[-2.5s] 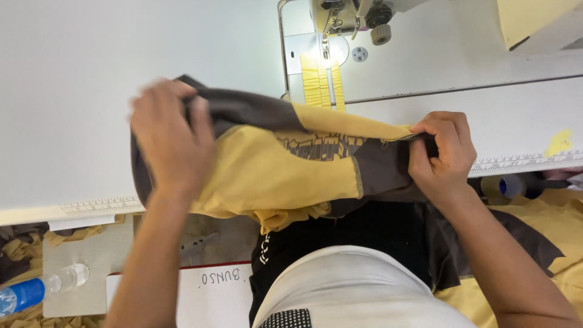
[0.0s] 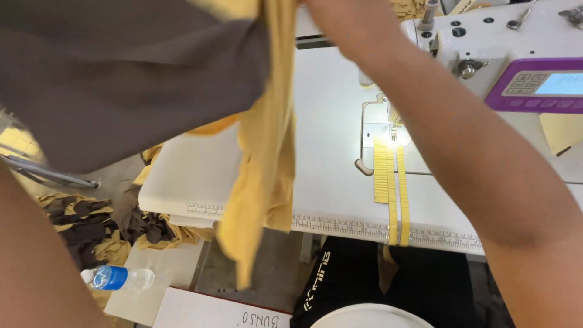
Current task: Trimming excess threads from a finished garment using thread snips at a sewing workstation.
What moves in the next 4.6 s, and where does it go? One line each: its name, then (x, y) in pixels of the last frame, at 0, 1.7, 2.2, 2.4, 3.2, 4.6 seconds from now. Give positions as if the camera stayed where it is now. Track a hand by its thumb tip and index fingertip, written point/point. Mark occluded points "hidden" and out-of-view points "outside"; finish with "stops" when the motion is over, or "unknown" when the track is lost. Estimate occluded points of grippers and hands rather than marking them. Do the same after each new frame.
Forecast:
yellow and dark brown shirt: (200, 96) (173, 60) (269, 141) (254, 117) (292, 143) (310, 169)
right hand: (269, 26)/(282, 47) (260, 68)/(266, 43) (349, 86)/(354, 94) (326, 56)/(343, 70) (333, 200)/(329, 201) (353, 256)/(349, 254)

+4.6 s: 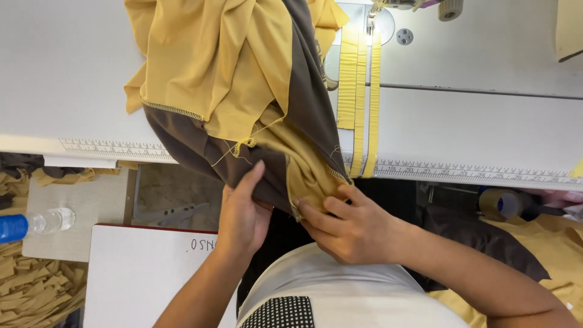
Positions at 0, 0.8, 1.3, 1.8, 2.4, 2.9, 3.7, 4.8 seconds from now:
yellow and dark brown shirt: (241, 91) (279, 45) (249, 58) (232, 50) (247, 28) outside stops
dark thread snips: hidden outside outside outside (389, 54) (375, 8) (371, 6) (368, 13)
left hand: (263, 161)/(264, 148) (304, 90)/(299, 63) (310, 172)/(311, 157) (316, 126)/(319, 136) (336, 9)/outside (349, 14)/outside (345, 24)/outside (342, 24)/outside
right hand: (308, 227)/(303, 221) (551, 127)/(566, 109) unknown

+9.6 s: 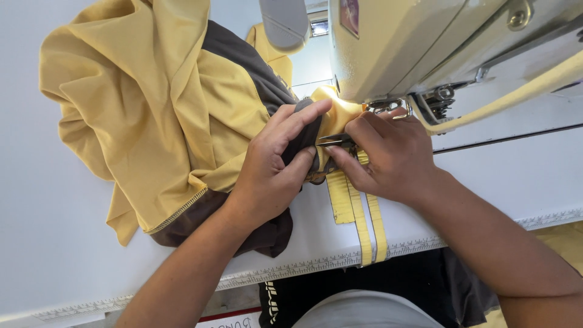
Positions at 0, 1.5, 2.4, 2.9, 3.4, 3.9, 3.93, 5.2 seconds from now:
dark thread snips: (340, 140) (339, 140) (352, 140) (317, 193) (337, 142) (341, 137) (341, 138) (334, 143)
left hand: (305, 150)/(327, 100) (310, 151)/(323, 95) (306, 139)/(303, 100) (288, 130)/(294, 85) (305, 138)/(315, 99) (308, 139)/(320, 103) (308, 140)/(320, 103) (306, 146)/(326, 109)
right hand: (332, 144)/(357, 143) (329, 146)/(352, 137) (336, 152)/(351, 140) (311, 205)/(301, 165) (326, 146)/(350, 139) (329, 139)/(349, 133) (329, 139)/(351, 135) (329, 148)/(349, 143)

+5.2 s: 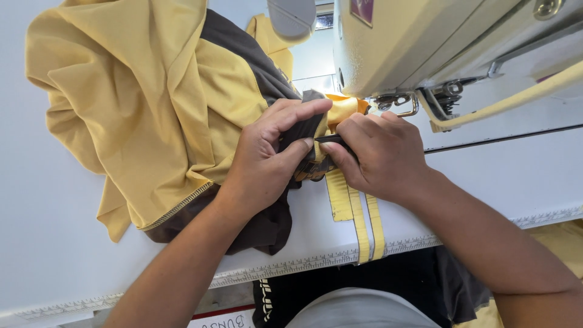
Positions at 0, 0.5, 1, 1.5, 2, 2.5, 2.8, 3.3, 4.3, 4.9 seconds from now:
dark thread snips: (333, 139) (336, 137) (332, 140) (337, 133) (339, 134) (337, 135) (333, 135) (342, 130) stops
right hand: (329, 144)/(349, 140) (330, 141)/(349, 134) (331, 144)/(352, 145) (331, 138)/(344, 128) (332, 138)/(343, 128) (332, 137)/(346, 130) (330, 136)/(346, 133) (330, 136)/(348, 126) (329, 136)/(350, 130) (330, 138)/(351, 131)

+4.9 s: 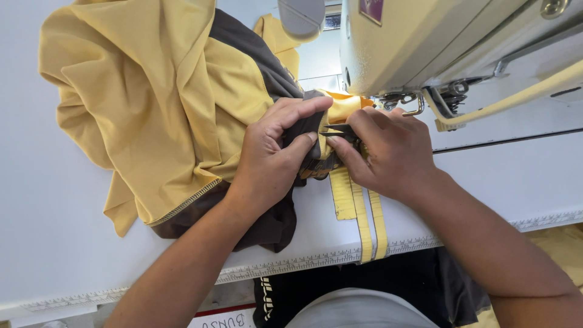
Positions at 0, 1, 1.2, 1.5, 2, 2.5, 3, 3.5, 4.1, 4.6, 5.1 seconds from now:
dark thread snips: (343, 130) (335, 141) (341, 138) (343, 134) (340, 133) (344, 132) (340, 138) (350, 126) stops
left hand: (310, 136)/(330, 102) (313, 132)/(325, 94) (313, 133)/(327, 94) (312, 134)/(327, 95) (312, 135)/(328, 96) (314, 135)/(331, 96) (314, 126)/(326, 99) stops

